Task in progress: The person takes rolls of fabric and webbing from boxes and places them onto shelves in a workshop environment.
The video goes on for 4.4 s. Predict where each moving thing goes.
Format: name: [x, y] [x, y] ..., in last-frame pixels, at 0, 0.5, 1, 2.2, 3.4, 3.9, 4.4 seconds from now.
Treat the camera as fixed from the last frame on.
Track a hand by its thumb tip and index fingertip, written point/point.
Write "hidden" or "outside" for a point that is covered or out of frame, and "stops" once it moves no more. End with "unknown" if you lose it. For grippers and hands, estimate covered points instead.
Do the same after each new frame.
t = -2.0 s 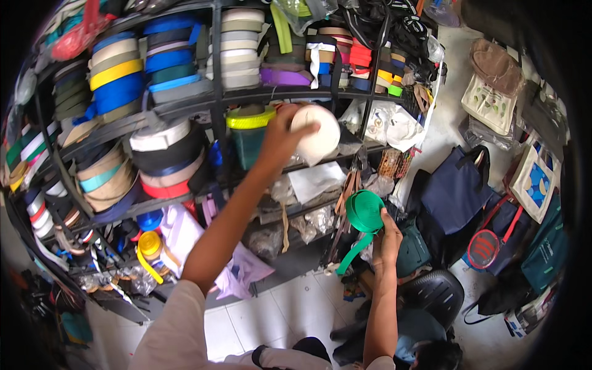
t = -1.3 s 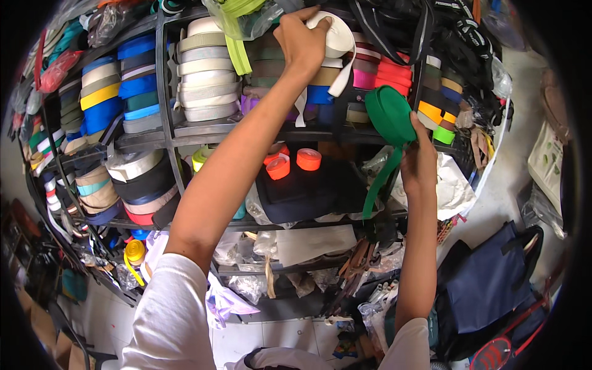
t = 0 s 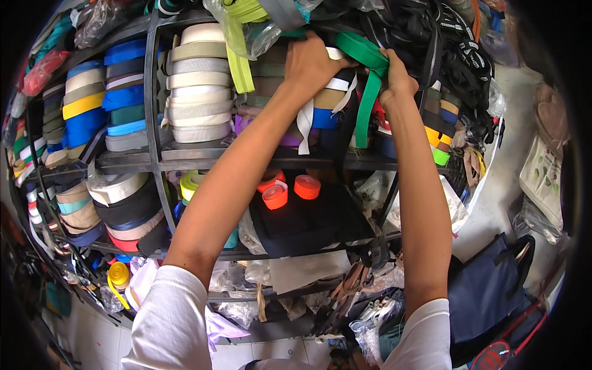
white webbing roll: [334, 53] [338, 55] [340, 53] [336, 65] hidden hidden hidden
green webbing roll: [362, 51] [351, 43] [342, 38] hidden hidden hidden hidden
left hand: [355, 66]/[311, 45] [354, 65]/[320, 42] [352, 63]/[317, 43] [305, 113]/[272, 91] unknown
right hand: [377, 48]/[376, 56] [368, 33]/[372, 46] [339, 48]/[351, 58] [389, 165]/[393, 157] [104, 266]/[105, 254] [61, 345]/[60, 343] unknown

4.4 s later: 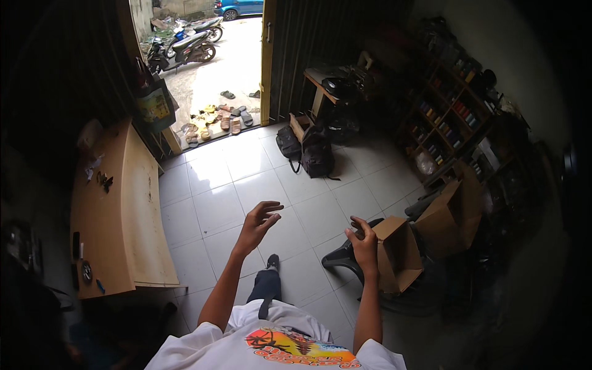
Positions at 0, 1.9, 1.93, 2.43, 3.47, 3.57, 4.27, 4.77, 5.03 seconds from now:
red webbing roll: hidden [459, 205] [459, 205] [459, 205] [465, 201] [469, 195] [467, 170] [438, 146] [430, 161]
left hand: [279, 215]/[279, 205] [453, 145]/[454, 148] [454, 148]/[454, 150] [462, 187]/[462, 188] [461, 201]/[470, 202] [465, 193]/[475, 196] [474, 174]/[471, 178] [446, 150]/[445, 157] [436, 163]/[436, 173]
right hand: [348, 230]/[352, 218] [450, 167]/[454, 174] [450, 168]/[454, 175] [459, 190]/[460, 196] [462, 191]/[462, 200] [467, 189]/[468, 198] [469, 168]/[467, 174] [436, 140]/[431, 145] [426, 149]/[420, 158]

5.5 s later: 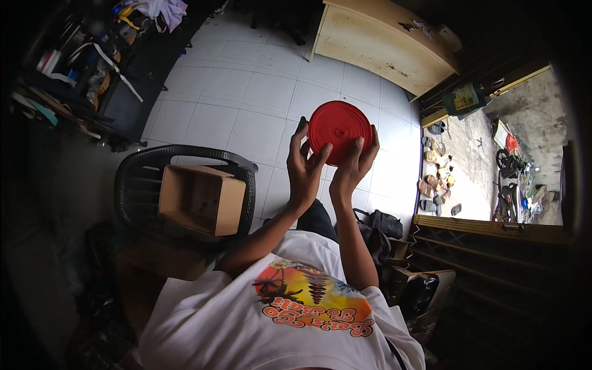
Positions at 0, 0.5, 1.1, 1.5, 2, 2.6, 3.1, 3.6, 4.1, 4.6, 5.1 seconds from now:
red webbing roll: [339, 133] outside outside outside outside hidden hidden hidden hidden hidden hidden
left hand: [329, 148]/[306, 125] [304, 21]/[269, 5] outside outside outside unknown
right hand: [363, 139]/[370, 127] [303, 13]/outside outside outside outside outside unknown

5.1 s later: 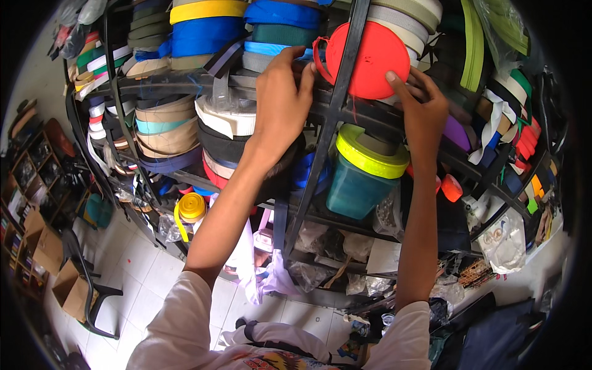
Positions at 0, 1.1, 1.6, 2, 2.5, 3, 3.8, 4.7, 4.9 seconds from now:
red webbing roll: [367, 60] [327, 61] hidden hidden hidden hidden hidden hidden hidden
left hand: [313, 67]/[303, 51] [110, 238]/[109, 224] [44, 317]/[44, 314] unknown
right hand: [390, 75]/[405, 70] [149, 231]/[151, 218] [58, 304]/[57, 296] [36, 309]/[36, 304] unknown

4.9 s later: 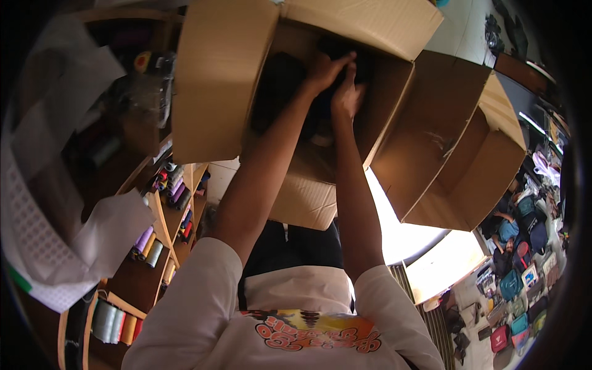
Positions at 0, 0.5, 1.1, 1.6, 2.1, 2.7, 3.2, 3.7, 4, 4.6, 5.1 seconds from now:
brown webbing roll: hidden hidden hidden hidden [300, 82] [320, 118] [428, 290] [422, 316] [445, 297] [470, 290] [494, 269]
small blue webbing roll: hidden hidden [326, 99] [330, 108] [335, 119] [372, 159] [425, 304] [412, 321] [431, 313] [450, 301] [480, 285]
left hand: [354, 63]/[341, 63] [350, 53]/[345, 53] [344, 76]/[335, 59] [337, 72]/[334, 66] [306, 66]/[295, 45] [330, 156]/[315, 100] [430, 303]/[432, 276] [421, 320]/[426, 311] [445, 301]/[448, 293] [470, 292]/[471, 288] [495, 272]/[496, 265]
right hand: [349, 62]/[363, 69] [344, 71]/[362, 72] [321, 113]/[334, 97] [318, 118]/[329, 101] [322, 114]/[345, 106] [392, 158]/[376, 136] [422, 316]/[434, 295] [408, 328]/[412, 316] [429, 319]/[431, 311] [449, 305]/[449, 299] [480, 290]/[481, 282]

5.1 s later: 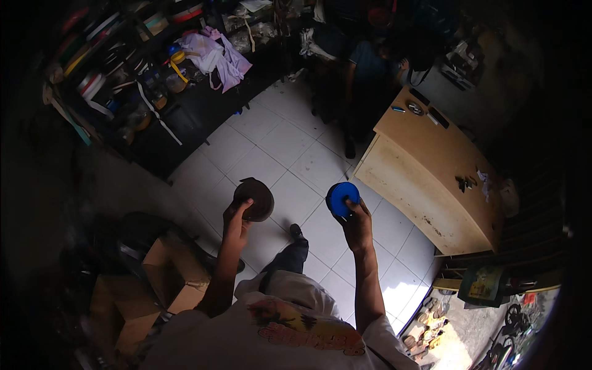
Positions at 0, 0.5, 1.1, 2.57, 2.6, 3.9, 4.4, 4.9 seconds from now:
brown webbing roll: [253, 201] [271, 119] [277, 32] outside outside outside stops
small blue webbing roll: [343, 199] [345, 105] [313, 33] outside outside outside stops
left hand: [250, 200]/[246, 195] [271, 116]/[267, 117] [278, 28]/[265, 31] outside outside outside stops
right hand: [349, 201]/[346, 191] [350, 103]/[348, 104] [320, 32]/[315, 31] outside outside outside outside outside

